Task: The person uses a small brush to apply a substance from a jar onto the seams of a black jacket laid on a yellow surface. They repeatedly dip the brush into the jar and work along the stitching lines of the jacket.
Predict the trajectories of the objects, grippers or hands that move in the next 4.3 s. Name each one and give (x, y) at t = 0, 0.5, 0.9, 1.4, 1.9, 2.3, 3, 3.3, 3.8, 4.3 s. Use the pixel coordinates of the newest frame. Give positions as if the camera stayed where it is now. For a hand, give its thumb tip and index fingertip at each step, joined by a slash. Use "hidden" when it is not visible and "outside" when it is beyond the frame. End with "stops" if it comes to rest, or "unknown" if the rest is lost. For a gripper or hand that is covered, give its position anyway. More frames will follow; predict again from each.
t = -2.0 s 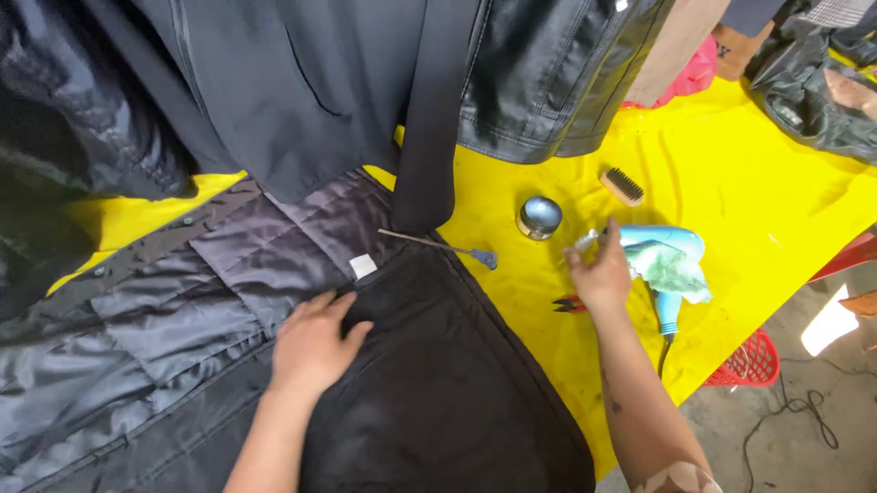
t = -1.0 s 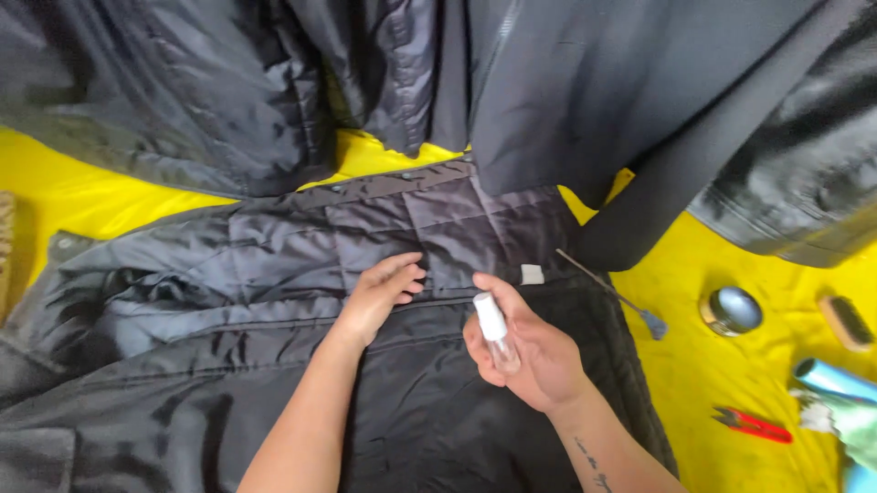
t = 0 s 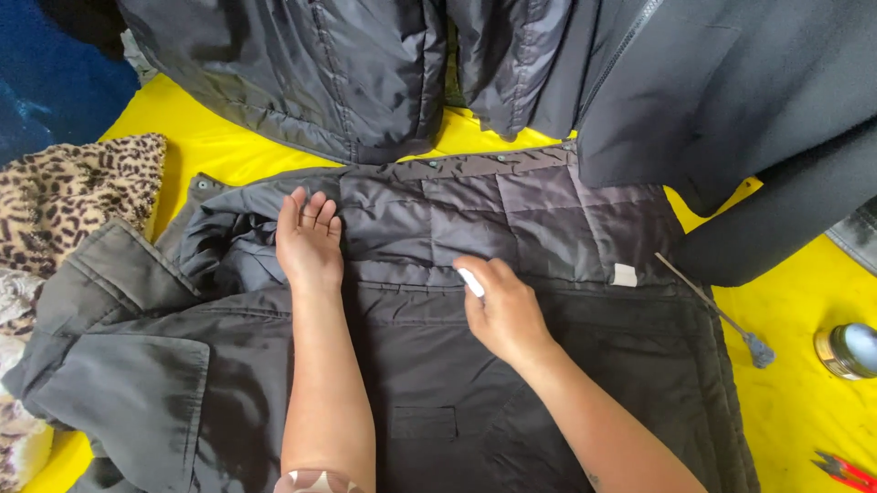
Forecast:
small clear spray bottle with white top: (473, 283) (493, 287) (535, 282) (539, 286) (540, 283) (525, 281) (775, 361) (843, 355) (809, 305) (808, 301)
right hand: (467, 288)/(454, 264) (495, 285)/(482, 251) (531, 289)/(517, 237) (547, 282)/(524, 243) (529, 285)/(523, 260) (512, 283)/(509, 252) (747, 353)/(765, 333) (817, 346)/(832, 341) (793, 300)/(812, 310) (847, 315)/(848, 318)

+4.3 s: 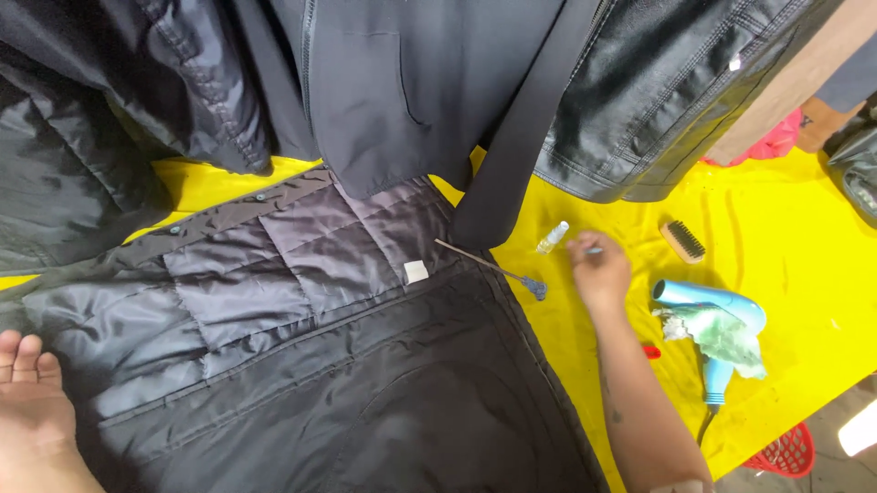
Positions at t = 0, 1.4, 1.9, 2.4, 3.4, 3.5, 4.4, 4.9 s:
thin stick brush with blue-gray cloth tip: (493, 267) (328, 352) (335, 359) (340, 373) (354, 365) (341, 365) (354, 348) (354, 363)
left hand: outside/(1, 342) (234, 376)/(223, 342) (240, 376)/(223, 335) (239, 376)/(223, 335) (245, 371)/(224, 330) stops
right hand: (574, 244)/(576, 245) (267, 404)/(269, 402) (268, 418)/(269, 407) (263, 417)/(269, 402) (277, 388)/(280, 392) (277, 362)/(282, 369) (285, 366)/(292, 362) (283, 372)/(291, 375)

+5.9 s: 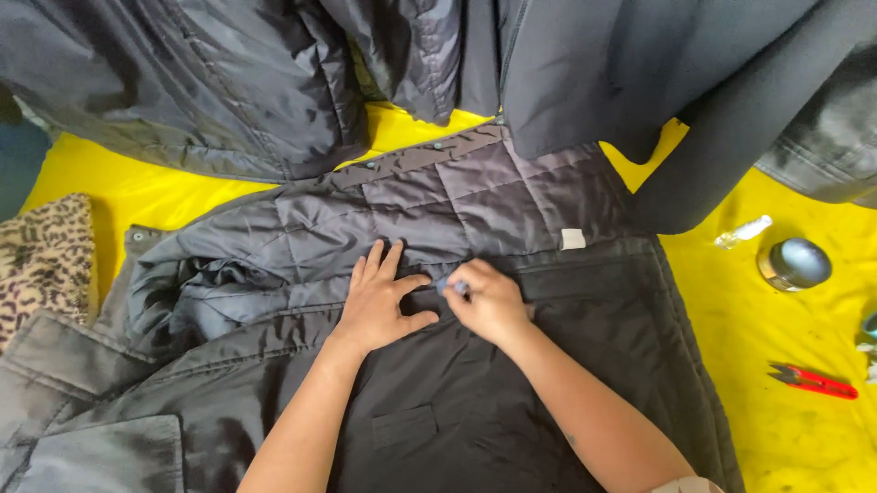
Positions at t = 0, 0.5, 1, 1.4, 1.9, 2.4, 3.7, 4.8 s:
thin stick brush with blue-gray cloth tip: (466, 290) (458, 281) (460, 289) (458, 299) (445, 295) (438, 289) (439, 311) (406, 310)
left hand: (437, 320)/(425, 283) (436, 338)/(428, 280) (438, 338)/(433, 285) (437, 338)/(431, 284) (438, 337)/(427, 275) (437, 336)/(424, 273) (391, 293)/(378, 257) (390, 289)/(379, 258)
right hand: (449, 290)/(453, 285) (444, 283)/(446, 277) (441, 289)/(443, 285) (427, 296)/(431, 289) (421, 292)/(424, 288) (420, 286)/(422, 283) (401, 322)/(402, 319) (388, 313)/(395, 309)

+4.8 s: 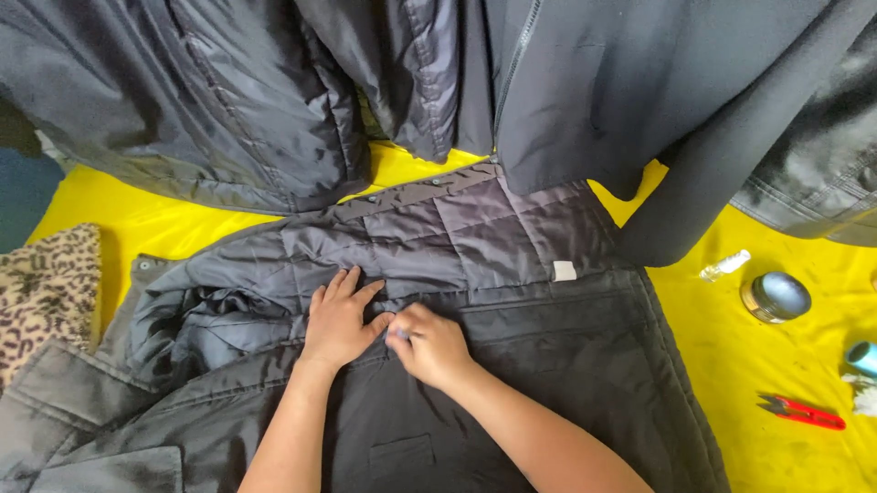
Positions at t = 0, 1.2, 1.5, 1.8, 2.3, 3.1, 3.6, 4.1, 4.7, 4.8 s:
thin stick brush with blue-gray cloth tip: (407, 336) (432, 326) (435, 321) (455, 316) (482, 301) (461, 347) (463, 349) (456, 356) (471, 361) (475, 352)
left hand: (392, 315)/(381, 285) (394, 313)/(381, 285) (396, 320)/(381, 285) (395, 325)/(381, 286) (398, 322)/(382, 285) (406, 329)/(400, 318) (411, 345)/(405, 333) (406, 336)/(404, 336) (402, 328)/(411, 327) (403, 326)/(412, 327)
right hand: (389, 338)/(396, 334) (394, 347)/(399, 344) (398, 336)/(401, 330) (405, 359)/(406, 357) (420, 327)/(421, 326) (421, 354)/(425, 351) (426, 347)/(428, 346) (425, 349)/(425, 351) (425, 369)/(429, 365) (429, 379)/(431, 374)

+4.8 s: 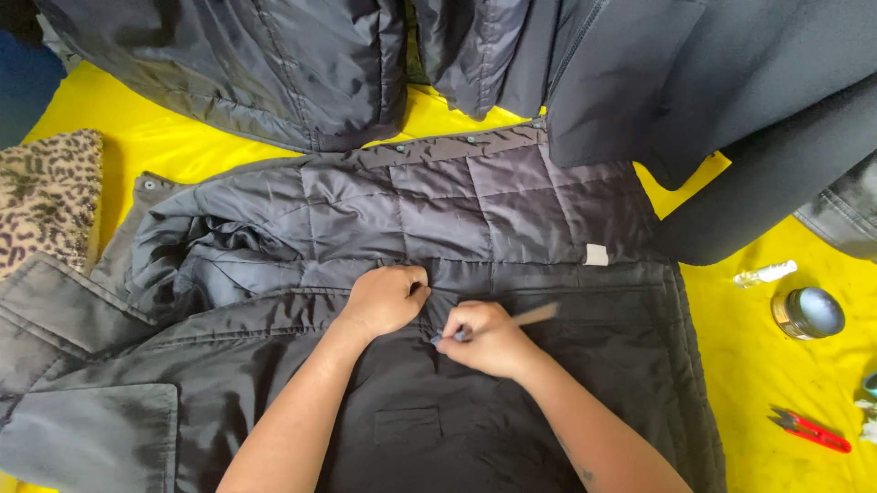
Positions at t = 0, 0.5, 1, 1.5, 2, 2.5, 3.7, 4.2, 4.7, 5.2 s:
thin stick brush with blue-gray cloth tip: (495, 325) (515, 313) (516, 299) (520, 304) (514, 294) (512, 303) (509, 302) (541, 320) (547, 313) (548, 313)
left hand: (424, 288)/(431, 290) (424, 291)/(427, 295) (428, 292)/(420, 296) (431, 290)/(414, 295) (433, 290)/(416, 292) (434, 292)/(418, 294) (433, 290)/(423, 287) (556, 403)/(534, 390) unknown
right hand: (443, 346)/(447, 341) (452, 338)/(455, 333) (453, 323)/(459, 318) (478, 299)/(488, 304) (474, 291)/(479, 294) (476, 294)/(478, 294) (491, 299)/(499, 298) stops

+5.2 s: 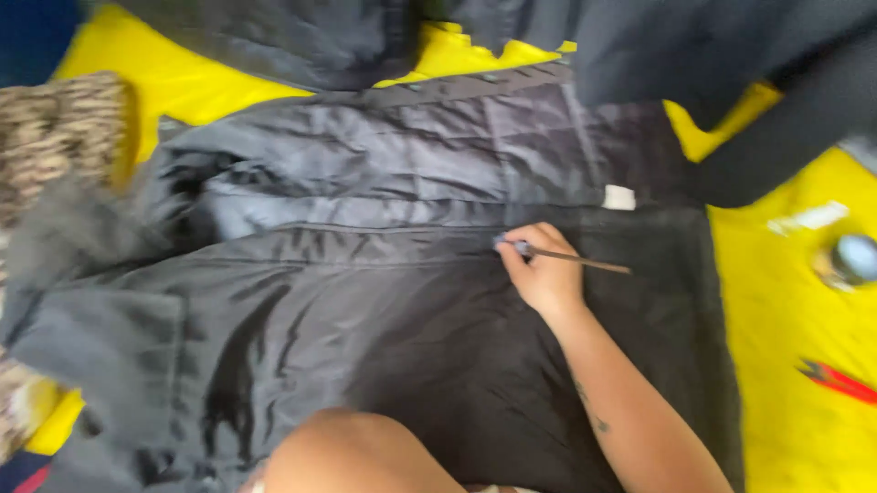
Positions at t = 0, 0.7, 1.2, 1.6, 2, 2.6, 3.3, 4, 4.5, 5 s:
thin stick brush with blue-gray cloth tip: (562, 256) (537, 260) (504, 255) (515, 283) (548, 247) (514, 257) (539, 253) (554, 281) (570, 270) (573, 272)
left hand: (525, 410)/(506, 425) (476, 226)/(480, 212) (477, 231)/(478, 212) stops
right hand: (503, 245)/(509, 240) (493, 251)/(503, 245) (488, 250)/(495, 245) (488, 256)/(493, 253) (526, 242)/(532, 239) (496, 252)/(503, 252) (525, 251)/(530, 246) (514, 250)/(524, 246) (523, 243)/(532, 237) (525, 244)/(535, 241)

